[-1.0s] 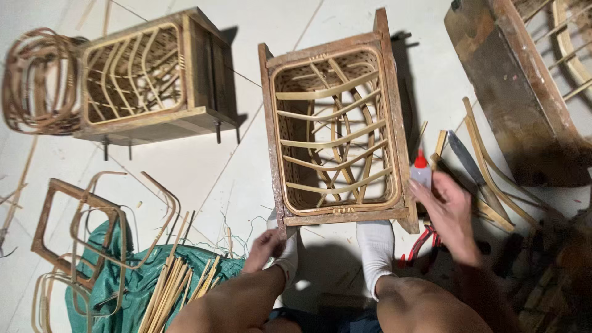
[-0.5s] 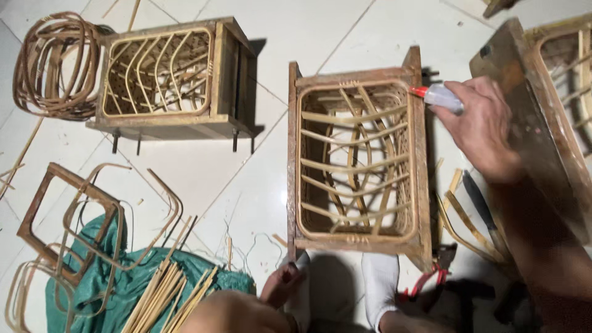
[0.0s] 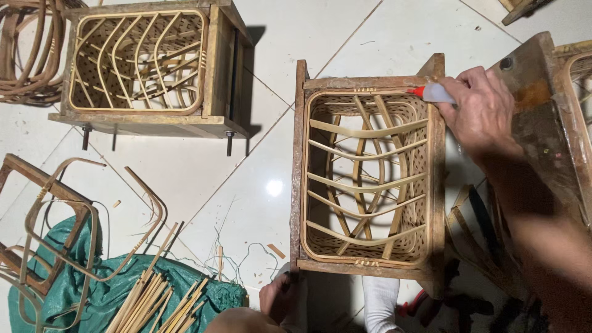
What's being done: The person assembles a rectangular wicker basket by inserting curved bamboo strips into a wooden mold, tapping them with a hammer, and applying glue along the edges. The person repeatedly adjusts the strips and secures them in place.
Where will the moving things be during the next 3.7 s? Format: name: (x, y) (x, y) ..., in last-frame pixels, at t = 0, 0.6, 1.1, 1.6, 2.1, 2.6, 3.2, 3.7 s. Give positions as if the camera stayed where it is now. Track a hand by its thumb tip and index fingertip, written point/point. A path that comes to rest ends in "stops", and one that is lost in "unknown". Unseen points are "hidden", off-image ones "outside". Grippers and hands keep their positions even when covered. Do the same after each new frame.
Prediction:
small glue bottle with red nozzle: (435, 93) (450, 261) (432, 258) (444, 281) (428, 297) (420, 299) (383, 286) (454, 280)
left hand: (295, 279)/(290, 282) (283, 280)/(274, 269) (300, 294)/(281, 254) (301, 283)/(282, 250) (301, 281)/(283, 254) (304, 279)/(283, 251) (307, 280)/(284, 246) (289, 262)/(276, 238)
right hand: (437, 99)/(443, 88) (448, 281)/(441, 272) (434, 260)/(427, 266) (438, 292)/(438, 287) (435, 316)/(439, 291) (425, 314)/(430, 295) (393, 304)/(389, 277) (441, 294)/(446, 278)

